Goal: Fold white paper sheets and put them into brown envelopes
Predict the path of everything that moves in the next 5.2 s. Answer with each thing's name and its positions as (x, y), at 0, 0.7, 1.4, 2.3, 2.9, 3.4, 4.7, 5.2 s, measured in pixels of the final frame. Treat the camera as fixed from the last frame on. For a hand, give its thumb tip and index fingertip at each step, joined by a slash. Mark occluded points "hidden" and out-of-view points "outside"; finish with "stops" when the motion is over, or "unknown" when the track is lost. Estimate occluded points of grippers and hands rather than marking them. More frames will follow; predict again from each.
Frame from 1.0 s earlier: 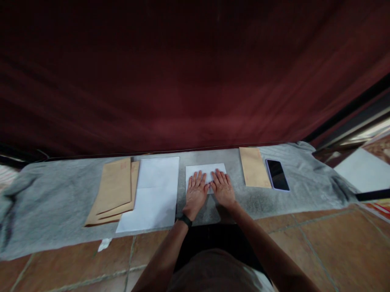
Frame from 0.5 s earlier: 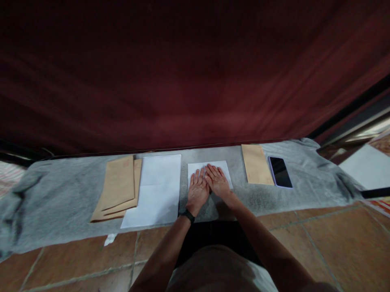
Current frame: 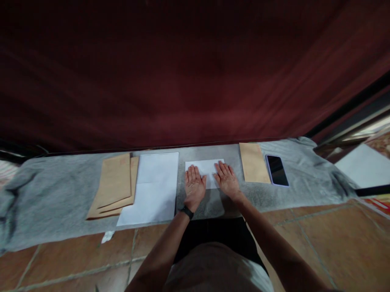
left hand: (205, 177)/(198, 167) (199, 178)/(193, 168) (201, 184)/(199, 173) (207, 185)/(198, 172) (206, 185)/(198, 172) (206, 185)/(198, 172) (202, 186)/(200, 174) (200, 185)/(197, 174)
right hand: (216, 176)/(217, 165) (215, 176)/(216, 165) (202, 179)/(201, 170) (222, 172)/(226, 163) (225, 176)/(227, 173) (211, 186)/(210, 176) (224, 179)/(225, 172) (227, 169)/(226, 173)

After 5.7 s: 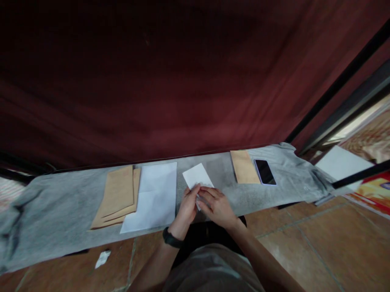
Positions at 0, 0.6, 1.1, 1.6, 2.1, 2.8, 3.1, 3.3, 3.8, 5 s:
folded white paper sheet: (200, 183) (197, 190) (208, 191) (207, 194) (207, 194) (206, 192) (206, 191) (207, 192) (207, 192) (207, 179)
left hand: (200, 185)/(198, 182) (191, 190)/(194, 185) (182, 198)/(199, 192) (185, 199)/(198, 193) (209, 203)/(208, 189) (210, 209)/(209, 195) (208, 204)/(207, 192) (210, 198)/(209, 186) (197, 201)/(193, 189) (199, 193)/(197, 189)
right hand: (201, 200)/(197, 193) (216, 189)/(213, 188) (226, 178)/(223, 180) (205, 200)/(202, 189) (208, 200)/(203, 190) (206, 177)/(204, 178) (210, 185)/(205, 180) (213, 198)/(209, 187) (212, 195)/(210, 186) (215, 187)/(218, 189)

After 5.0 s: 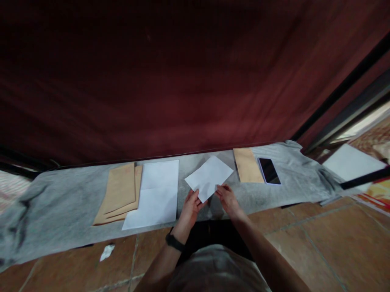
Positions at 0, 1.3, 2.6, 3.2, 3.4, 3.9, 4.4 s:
folded white paper sheet: (209, 178) (207, 186) stops
left hand: (200, 192)/(199, 188) (209, 195)/(206, 184) (202, 193)/(201, 182) (209, 188)/(206, 178) (209, 184)/(204, 174) (204, 194)/(201, 183) (206, 200)/(205, 187)
right hand: (217, 187)/(220, 188) (215, 197)/(214, 185) (205, 188)/(203, 179) (213, 184)/(213, 175) (214, 184)/(213, 175) (213, 185)/(213, 175) (208, 199)/(207, 188)

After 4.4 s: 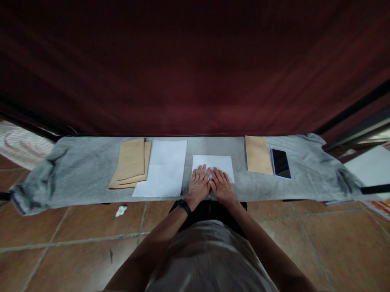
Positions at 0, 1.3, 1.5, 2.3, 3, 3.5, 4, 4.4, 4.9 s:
folded white paper sheet: (213, 169) (212, 169) (213, 168) (212, 169) (222, 169) (216, 172) stops
left hand: (210, 181)/(210, 169) (218, 173)/(215, 161) (204, 167)/(202, 157) (212, 185)/(211, 174) (210, 186)/(219, 173) (201, 187)/(216, 182) (209, 194)/(216, 188) stops
right hand: (212, 182)/(212, 171) (224, 189)/(225, 176) (223, 188)/(226, 175) (229, 171)/(230, 168) (224, 183)/(225, 181) (225, 184)/(219, 180) (209, 175)/(204, 168) (213, 160)/(210, 153) (228, 198)/(222, 185)

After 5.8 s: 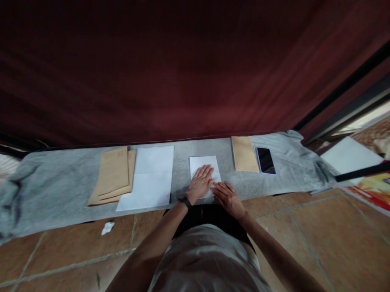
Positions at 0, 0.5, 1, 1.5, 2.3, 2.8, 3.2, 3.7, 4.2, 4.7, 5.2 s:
folded white paper sheet: (205, 176) (206, 175) (206, 176) (205, 172) (205, 169) stops
left hand: (214, 180)/(214, 170) (197, 202)/(202, 190) (194, 194)/(197, 192) (193, 180)/(193, 181) (192, 168)/(191, 172) (192, 165)/(191, 168) (193, 166)/(191, 167) (193, 165)/(191, 166) (207, 186)/(203, 173) (205, 190)/(202, 176) (201, 188)/(204, 177)
right hand: (217, 199)/(210, 191) (218, 196)/(212, 192) (221, 196)/(216, 191) (220, 178)/(219, 177) (216, 166)/(218, 166) (216, 163)/(218, 163) (204, 177)/(202, 168) unknown

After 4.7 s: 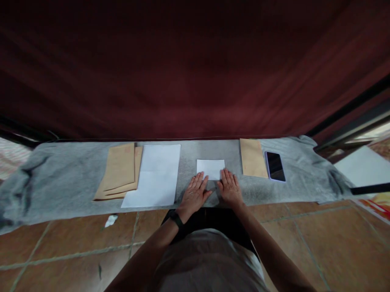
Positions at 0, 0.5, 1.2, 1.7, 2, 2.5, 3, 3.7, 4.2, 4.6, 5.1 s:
folded white paper sheet: (211, 170) (211, 170) (212, 170) (212, 170) (212, 170) (211, 168) (215, 159) (212, 172) stops
right hand: (219, 183)/(222, 171) (214, 187)/(213, 176) (214, 187)/(216, 175) (214, 187)/(216, 175) (213, 185)/(214, 174) (207, 183)/(208, 172) (221, 164)/(215, 164) (228, 176)/(227, 170) (218, 184)/(216, 173) (224, 179)/(223, 169) (219, 176)/(219, 166)

